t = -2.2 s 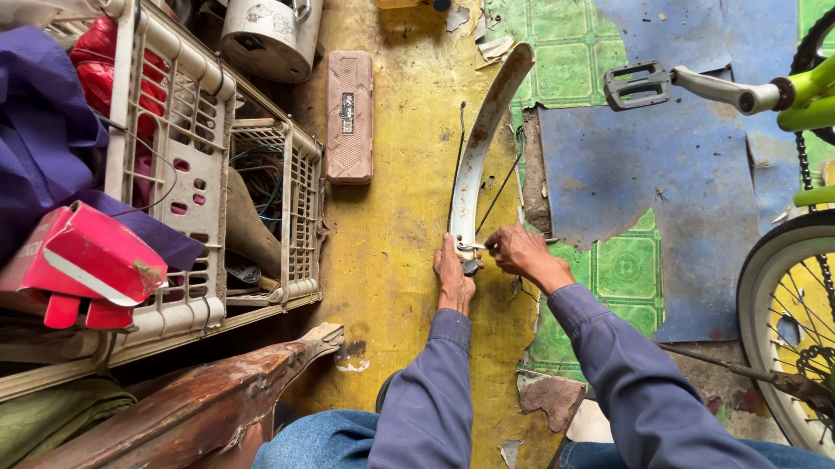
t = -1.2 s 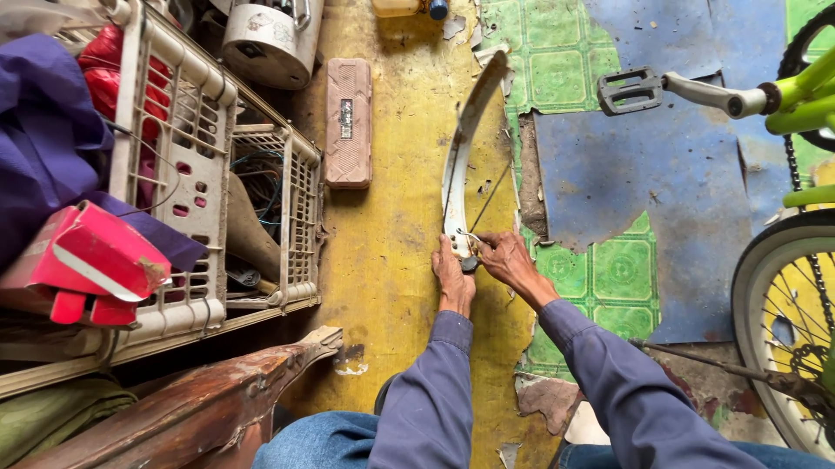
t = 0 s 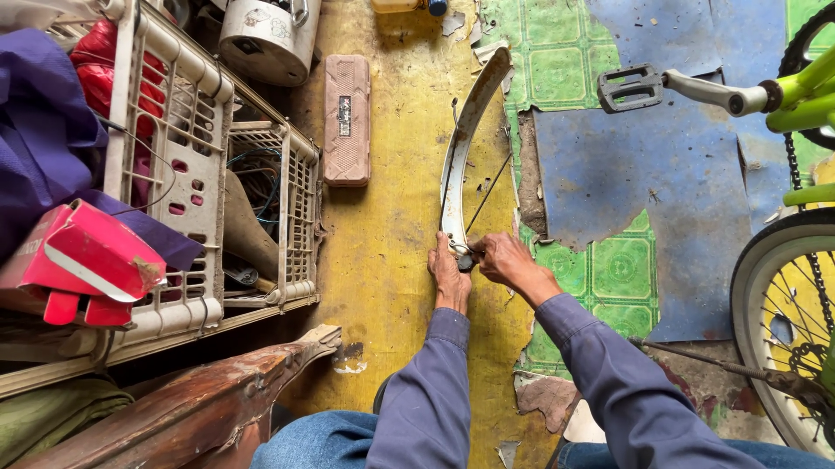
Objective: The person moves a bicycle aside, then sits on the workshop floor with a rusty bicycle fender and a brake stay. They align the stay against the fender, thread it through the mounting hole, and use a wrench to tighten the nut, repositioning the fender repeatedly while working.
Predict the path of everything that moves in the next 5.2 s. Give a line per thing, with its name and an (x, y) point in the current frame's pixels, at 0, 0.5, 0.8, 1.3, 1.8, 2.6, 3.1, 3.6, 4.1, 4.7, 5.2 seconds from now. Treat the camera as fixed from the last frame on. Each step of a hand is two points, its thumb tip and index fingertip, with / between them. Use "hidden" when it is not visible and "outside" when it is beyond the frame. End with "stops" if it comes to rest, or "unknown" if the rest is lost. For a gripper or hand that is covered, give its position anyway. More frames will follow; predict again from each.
rusty white bicycle fender with wire stays: (457, 152) (471, 153) (464, 150) (452, 152) (455, 153) (455, 150) (460, 149) (476, 147) (474, 154) stops
metal offset ring wrench: (488, 264) (501, 237) (497, 241) (487, 268) (476, 272) (479, 273) (494, 253) (505, 237) (487, 243) (481, 243) (488, 245)
left hand: (436, 227)/(443, 238) (443, 227)/(457, 231) (440, 225)/(459, 225) (434, 224)/(441, 239) (438, 223)/(444, 239) (435, 224)/(441, 237) (437, 225)/(446, 229) (446, 224)/(463, 223) (447, 226)/(454, 243) (451, 231)/(456, 241) (447, 225)/(452, 246)
right hand: (483, 253)/(470, 250) (498, 238)/(476, 232) (494, 237)/(483, 229) (468, 250)/(468, 260) (466, 252)/(469, 264) (463, 254)/(466, 258) (485, 254)/(478, 249) (489, 236)/(487, 233) (463, 241)/(473, 242) (465, 245)/(473, 242) (471, 239)/(476, 246)

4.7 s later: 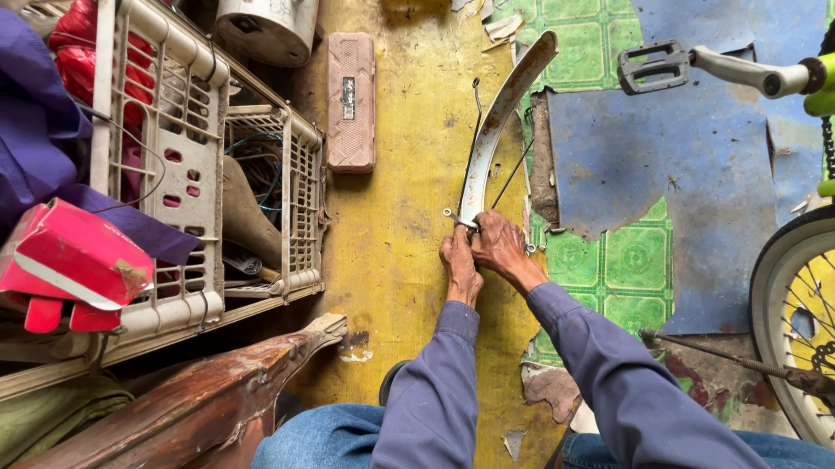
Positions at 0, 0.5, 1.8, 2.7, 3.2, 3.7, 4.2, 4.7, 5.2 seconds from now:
rusty white bicycle fender with wire stays: (487, 138) (485, 138) (470, 132) (473, 133) (468, 131) (471, 131) (470, 132) (468, 134) (485, 131)
metal offset ring wrench: (489, 231) (496, 232) (508, 236) (506, 248) (514, 230) (510, 234) (504, 247) (497, 262) (520, 222)
left hand: (459, 218)/(464, 228) (455, 212)/(459, 234) (448, 206)/(457, 216) (450, 211)/(460, 220) (459, 209)/(478, 210) (449, 211)/(466, 213) (450, 210)/(467, 213) (448, 212)/(458, 221) (457, 214)/(470, 219)
right hand: (473, 233)/(482, 229) (479, 225)/(485, 233) (502, 236)/(492, 229) (501, 245)/(496, 241) (506, 225)/(504, 229) (502, 231)/(498, 228) (487, 241)/(486, 237) (481, 250)/(480, 248) (508, 217)/(499, 214)

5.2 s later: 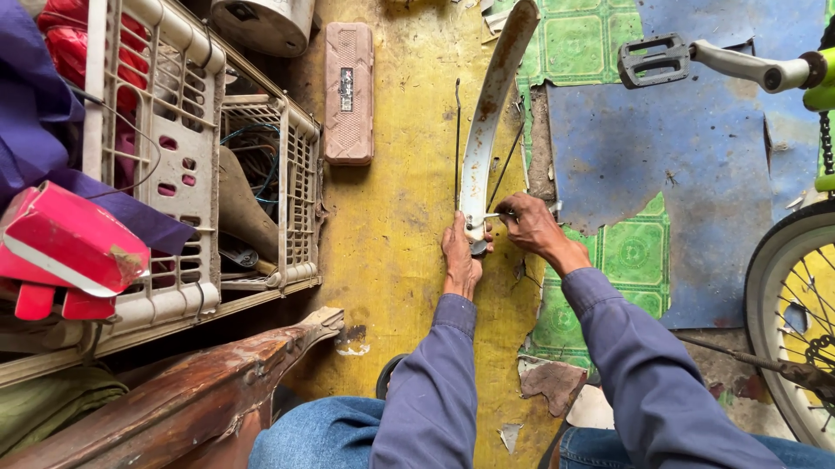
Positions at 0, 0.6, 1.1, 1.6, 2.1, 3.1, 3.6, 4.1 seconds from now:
metal offset ring wrench: (518, 216) (540, 224) stops
right hand: (506, 211)/(498, 208) (467, 222)/(474, 218) (468, 221)/(475, 218) (469, 232)/(475, 221) stops

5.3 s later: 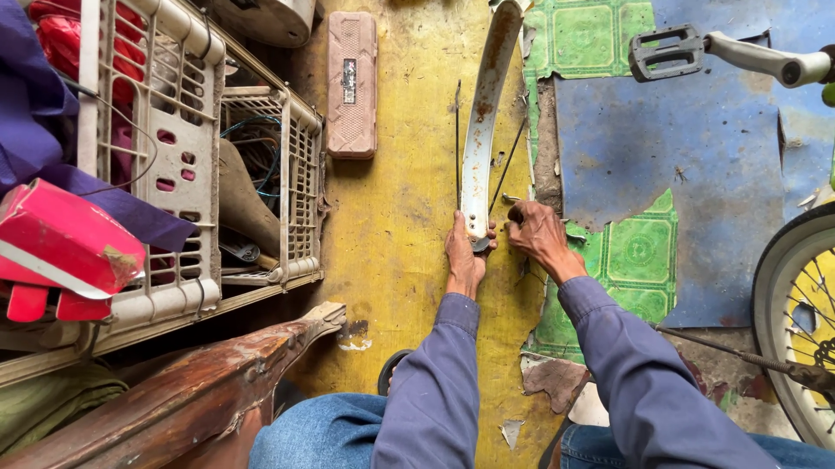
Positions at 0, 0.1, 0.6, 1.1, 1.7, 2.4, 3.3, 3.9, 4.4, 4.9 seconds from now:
metal offset ring wrench: (547, 221) (547, 221) (542, 217) (544, 217) (544, 225) (508, 236) (521, 212) (572, 204) stops
right hand: (519, 217)/(516, 208) (516, 214)/(513, 206) (534, 213)/(542, 202) (525, 206)/(528, 199) (526, 205)/(524, 208) (496, 232)/(502, 235) (517, 213)/(510, 213) (474, 217)/(481, 213) (471, 222)/(480, 215) (475, 216)/(482, 211)

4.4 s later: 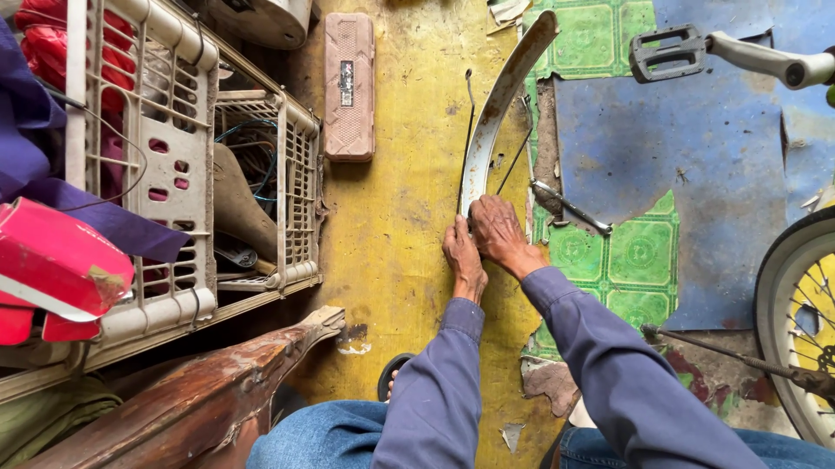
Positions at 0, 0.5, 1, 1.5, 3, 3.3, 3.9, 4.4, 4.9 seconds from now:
right hand: (470, 225)/(479, 217) (474, 218)/(481, 213) (472, 222)/(482, 215) (474, 222)/(482, 212) (472, 221)/(481, 213) (475, 216)/(485, 209) (470, 215)/(480, 210) (468, 209)/(477, 199) (474, 208)/(479, 201)

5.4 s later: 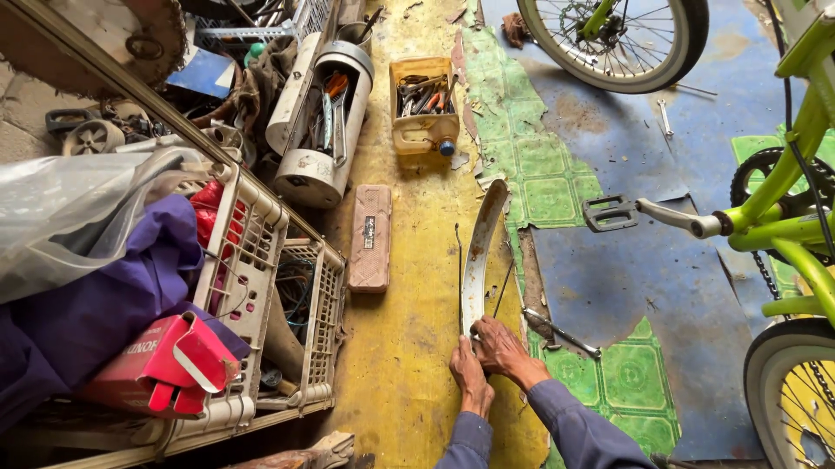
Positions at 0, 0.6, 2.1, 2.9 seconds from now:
right hand: (470, 339)/(475, 330) (468, 338)/(474, 328) (475, 340)/(481, 337) (494, 316)/(490, 303)

